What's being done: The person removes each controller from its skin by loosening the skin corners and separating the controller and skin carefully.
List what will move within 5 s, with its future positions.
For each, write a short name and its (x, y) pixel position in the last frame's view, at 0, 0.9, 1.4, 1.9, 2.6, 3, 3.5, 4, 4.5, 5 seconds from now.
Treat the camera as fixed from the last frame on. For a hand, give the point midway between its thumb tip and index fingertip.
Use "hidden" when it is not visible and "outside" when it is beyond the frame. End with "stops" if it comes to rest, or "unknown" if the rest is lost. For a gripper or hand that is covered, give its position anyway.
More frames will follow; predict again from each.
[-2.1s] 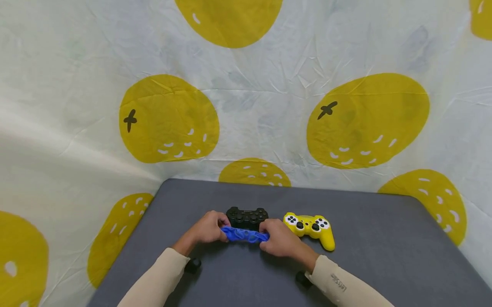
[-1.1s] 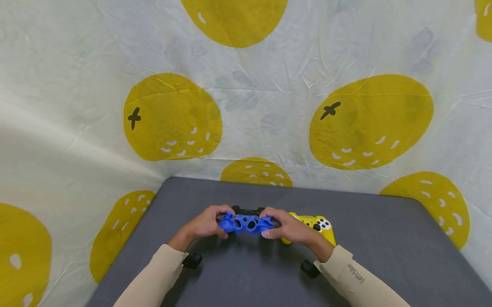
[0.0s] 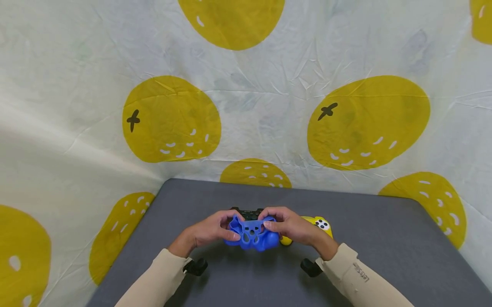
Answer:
left hand: (248, 232) (249, 223) (245, 221) (239, 220) (231, 218) (229, 217) (229, 219) (230, 221) (230, 224) (230, 227)

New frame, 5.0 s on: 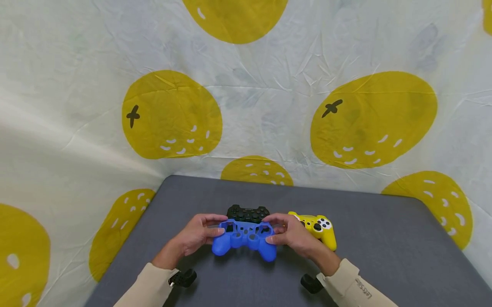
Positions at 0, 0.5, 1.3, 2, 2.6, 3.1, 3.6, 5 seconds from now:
blue silicone controller skin: (245, 236) (245, 238) (245, 241) (245, 244) (245, 248) (248, 250) (260, 266) (260, 266)
left hand: (231, 226) (231, 229) (232, 233) (232, 237) (232, 240) (233, 242) (232, 229) (290, 219)
right hand: (269, 231) (268, 234) (269, 238) (268, 243) (268, 247) (269, 247) (274, 239) (304, 226)

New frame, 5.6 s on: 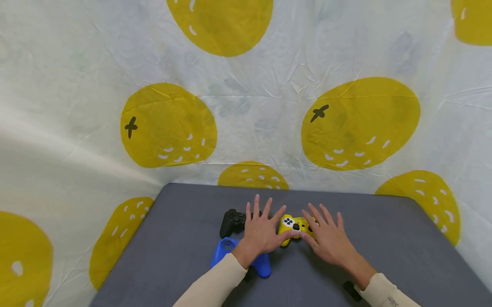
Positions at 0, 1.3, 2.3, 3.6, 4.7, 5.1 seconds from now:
white controller in yellow skin: (300, 225) (300, 225) (306, 224) (311, 216) (313, 211) (313, 212)
right hand: (306, 224) (324, 218) (327, 225) (330, 216) (333, 211) (332, 211)

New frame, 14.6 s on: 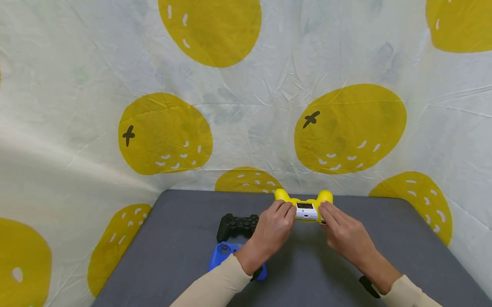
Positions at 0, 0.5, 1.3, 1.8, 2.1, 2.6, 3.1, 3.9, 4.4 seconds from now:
white controller in yellow skin: (304, 209) (304, 208) (303, 207) (302, 209) (302, 211) (301, 213) (299, 215) (298, 217) (298, 219)
left hand: (299, 211) (298, 215) (296, 213) (296, 215) (296, 216) (296, 219) (294, 220) (292, 222) (291, 224)
right hand: (328, 219) (328, 217) (326, 215) (324, 216) (325, 220) (324, 222) (322, 223) (321, 227) (320, 229)

